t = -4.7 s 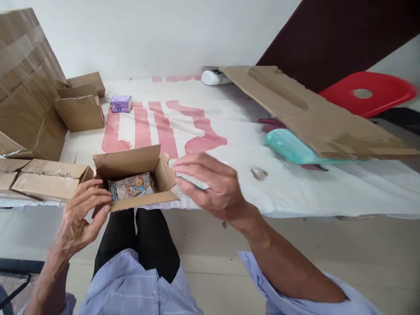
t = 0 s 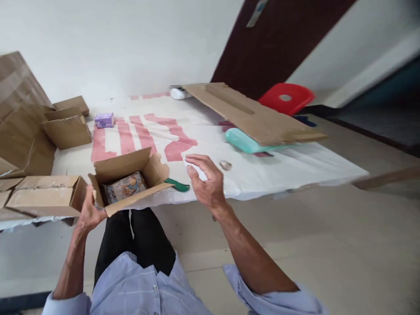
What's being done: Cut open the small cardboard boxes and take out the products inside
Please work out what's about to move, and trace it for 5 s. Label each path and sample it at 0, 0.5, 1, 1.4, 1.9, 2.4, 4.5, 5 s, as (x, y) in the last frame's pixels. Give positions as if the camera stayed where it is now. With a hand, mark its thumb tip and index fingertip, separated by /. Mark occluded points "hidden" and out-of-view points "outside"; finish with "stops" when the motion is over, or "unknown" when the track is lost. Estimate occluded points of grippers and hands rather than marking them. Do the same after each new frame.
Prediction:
small open cardboard box: (126, 184) (133, 198) (132, 196) (123, 184) stops
blue snack packet: (125, 187) (138, 189) (137, 189) (141, 142) (112, 210) (127, 249) (89, 109) (69, 141)
left hand: (118, 209)/(101, 181) (125, 217)/(108, 181) (123, 216)/(107, 180) (109, 199)/(93, 172) (91, 221)/(85, 204) (117, 245)/(115, 248) (72, 126)/(67, 96) (60, 146)/(61, 140)
right hand: (188, 167)/(182, 162) (144, 191)/(137, 185) (139, 191)/(138, 191) (144, 153)/(147, 150) (146, 219)/(125, 208) (136, 240)/(139, 242) (96, 91)/(108, 93) (138, 156)/(142, 145)

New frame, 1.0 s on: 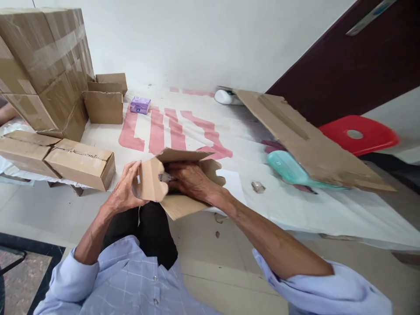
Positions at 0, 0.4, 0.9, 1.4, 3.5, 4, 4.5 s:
small open cardboard box: (174, 182) (166, 168) (166, 168) (166, 168) (166, 168) (166, 168) (176, 153)
blue snack packet: (165, 177) (208, 128) (157, 188) (139, 228) (160, 76) (107, 110) hidden
left hand: (146, 198)/(141, 159) (136, 178)/(126, 148) (143, 192)/(129, 175) (134, 222)/(127, 223) (141, 89)/(141, 54) (99, 113)/(101, 107) unknown
right hand: (167, 180)/(165, 179) (213, 140)/(207, 139) (210, 208)/(166, 191) (150, 224)/(149, 226) (195, 50)/(193, 59) (178, 144)/(183, 135) (183, 147)/(192, 154)

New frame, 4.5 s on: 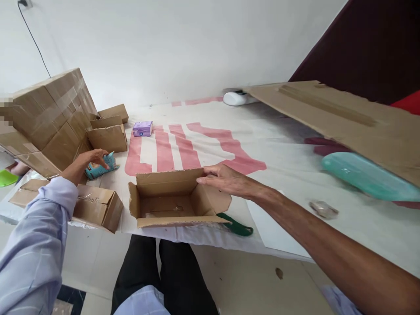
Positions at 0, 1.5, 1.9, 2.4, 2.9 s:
small open cardboard box: (177, 199) (111, 161) (111, 157) (109, 151) (109, 142)
small purple product box: (143, 129) (144, 128) (129, 125) stops
right hand: (191, 180)/(206, 184) (143, 123)/(144, 128) (143, 127)/(144, 131) (183, 173)/(178, 169) (234, 201)/(229, 198)

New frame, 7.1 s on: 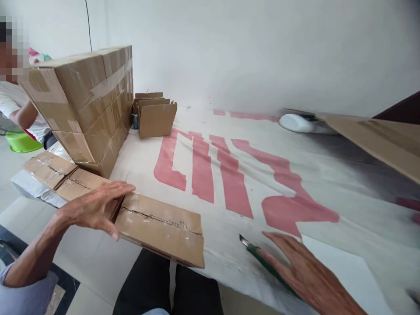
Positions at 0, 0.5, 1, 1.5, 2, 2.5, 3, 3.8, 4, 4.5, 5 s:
small taped cardboard box: (161, 228) (161, 228) (152, 214) (194, 237) (196, 234) (200, 239) (205, 248) (206, 239) (195, 236) (199, 236) (195, 234)
green utility knife: (264, 258) (272, 266) (276, 259) (286, 275) (294, 272) (324, 270) outside outside outside hidden hidden
left hand: (122, 234)/(135, 190) (122, 204)/(115, 171) (130, 220)/(140, 188) (167, 259)/(160, 204) (168, 254)/(151, 209) (169, 264)/(159, 217) (173, 268)/(168, 225) (167, 261)/(164, 219) (161, 259)/(155, 205) (162, 258)/(153, 192) (166, 246)/(154, 192)
right hand: (258, 250)/(257, 237) (276, 276)/(273, 261) (287, 274)/(282, 266) (290, 284)/(282, 276) (290, 274)/(287, 262) (309, 262)/(291, 249) (251, 263)/(233, 254) unknown

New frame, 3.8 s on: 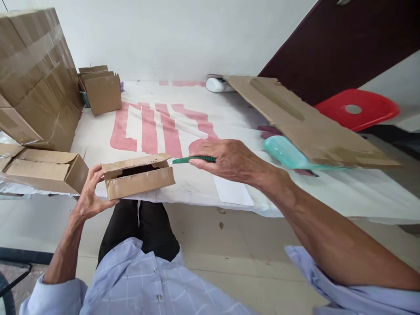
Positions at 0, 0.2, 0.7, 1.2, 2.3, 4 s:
small taped cardboard box: (138, 176) (131, 177) (132, 175) (131, 175) (130, 175) hidden
green utility knife: (196, 164) (205, 162) (196, 187) stops
left hand: (117, 200)/(110, 173) (112, 200)/(101, 165) (109, 196)/(100, 157) (111, 188)/(101, 157) (115, 170)/(109, 162) unknown

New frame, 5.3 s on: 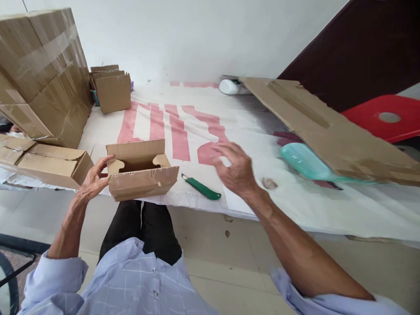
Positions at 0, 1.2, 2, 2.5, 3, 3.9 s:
small taped cardboard box: (141, 173) (143, 176) (154, 173) (140, 172) stops
left hand: (119, 175)/(115, 157) (127, 187)/(116, 155) (136, 202)/(123, 156) (132, 201)/(113, 155) (147, 199)/(126, 154) (147, 199)/(131, 153)
right hand: (212, 157)/(206, 150) (160, 181)/(164, 180) (185, 181)/(182, 175) (179, 164)/(175, 164) (140, 180)/(140, 183) (144, 173)/(146, 182)

